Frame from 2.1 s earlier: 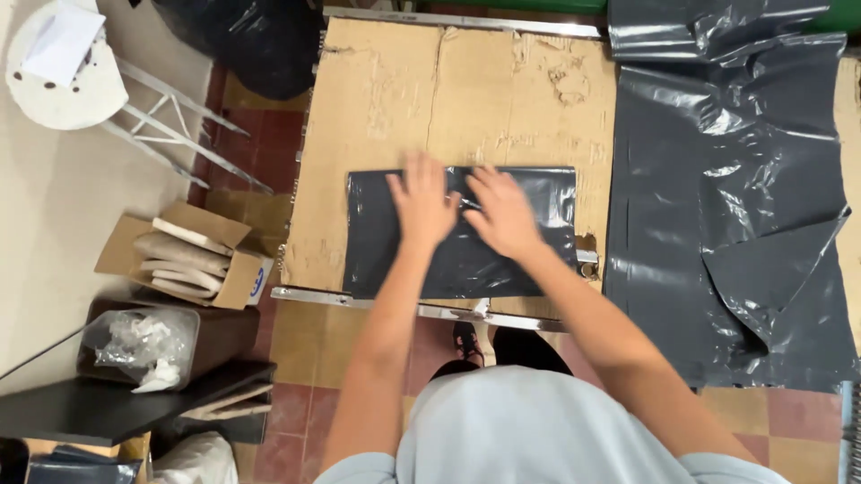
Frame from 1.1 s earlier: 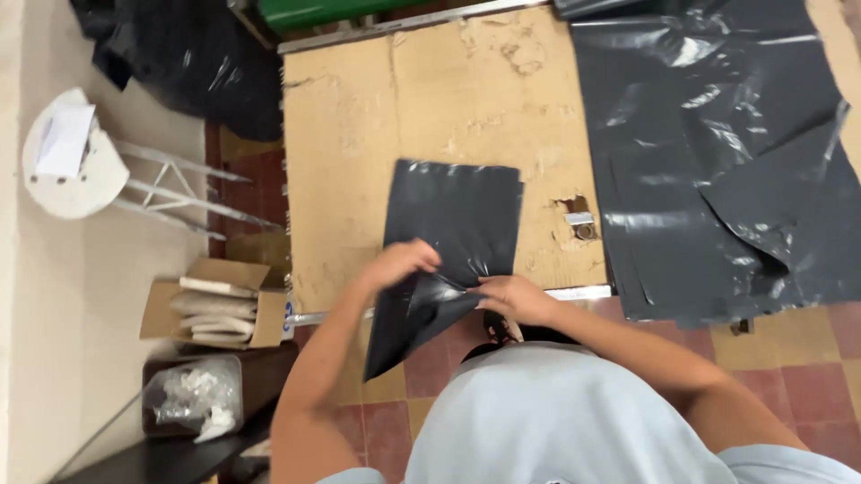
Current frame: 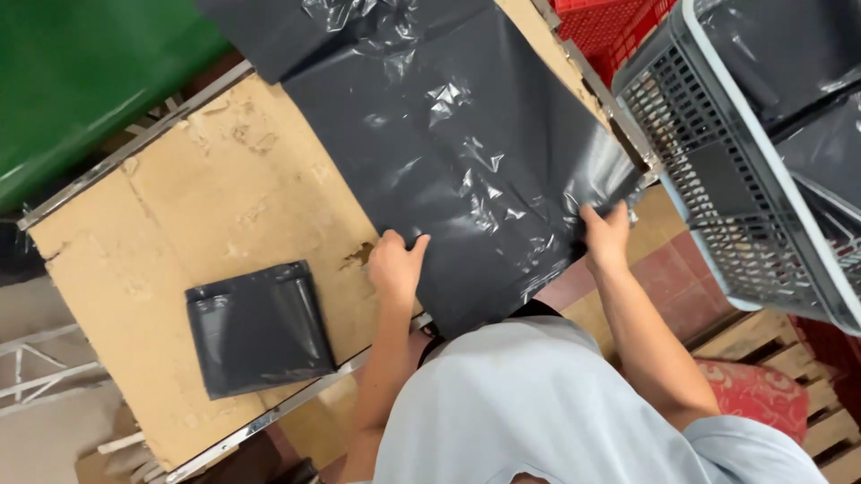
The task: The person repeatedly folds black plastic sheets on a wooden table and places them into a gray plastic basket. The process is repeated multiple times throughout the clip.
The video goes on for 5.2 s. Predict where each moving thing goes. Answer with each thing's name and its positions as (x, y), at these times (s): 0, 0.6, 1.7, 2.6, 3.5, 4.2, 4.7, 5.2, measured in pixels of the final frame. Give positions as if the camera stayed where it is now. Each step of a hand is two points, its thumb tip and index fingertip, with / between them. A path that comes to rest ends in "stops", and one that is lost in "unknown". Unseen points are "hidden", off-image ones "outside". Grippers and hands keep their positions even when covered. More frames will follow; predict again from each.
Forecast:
black plastic sheet: (451, 155) (448, 156) (454, 176) (421, 162) (413, 146) (449, 204) (456, 208) (462, 213)
left hand: (427, 240)/(403, 250) (400, 252)/(389, 246) (440, 276)/(433, 260) (318, 183)/(305, 181) (389, 133)/(391, 120) (361, 273)/(341, 256) (378, 297)/(377, 284) (435, 302)/(430, 305)
right hand: (583, 208)/(600, 192) (554, 156)/(587, 119) (554, 118)/(550, 116) (472, 69)/(478, 59) (425, 38)/(425, 24) (545, 158)/(521, 137) (558, 165)/(542, 162) (545, 228)/(528, 222)

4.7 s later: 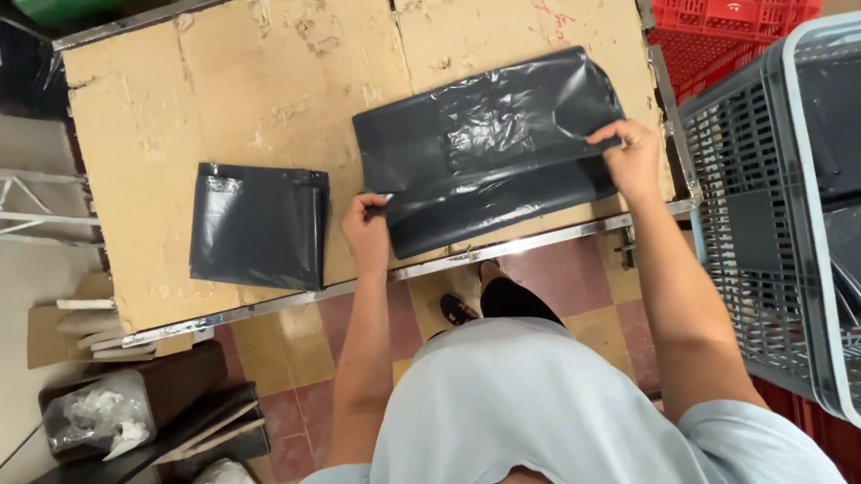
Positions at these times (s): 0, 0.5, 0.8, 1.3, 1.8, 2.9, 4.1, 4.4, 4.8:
black plastic sheet: (258, 226) (258, 226) (258, 226) (258, 226) (258, 226) (265, 225) (261, 227) (270, 221) (496, 182)
black plastic sheet: (491, 151) (495, 155) (529, 151) (575, 152) (578, 163) (364, 206) (258, 219) (273, 215) (516, 200)
left hand: (381, 220)/(385, 206) (433, 247)/(427, 249) (508, 259)/(492, 258) (510, 115)/(506, 139) (523, 154)/(515, 143) (219, 221)/(204, 217) (210, 203)/(180, 201) (241, 206)/(226, 186) (510, 168)/(457, 65)
right hand: (602, 150)/(588, 140) (567, 208)/(552, 197) (517, 252)/(502, 213) (601, 198)/(593, 209) (593, 199)/(596, 205) (382, 217)/(396, 194) (293, 231)/(305, 222) (287, 226)/(313, 155) (553, 229)/(567, 199)

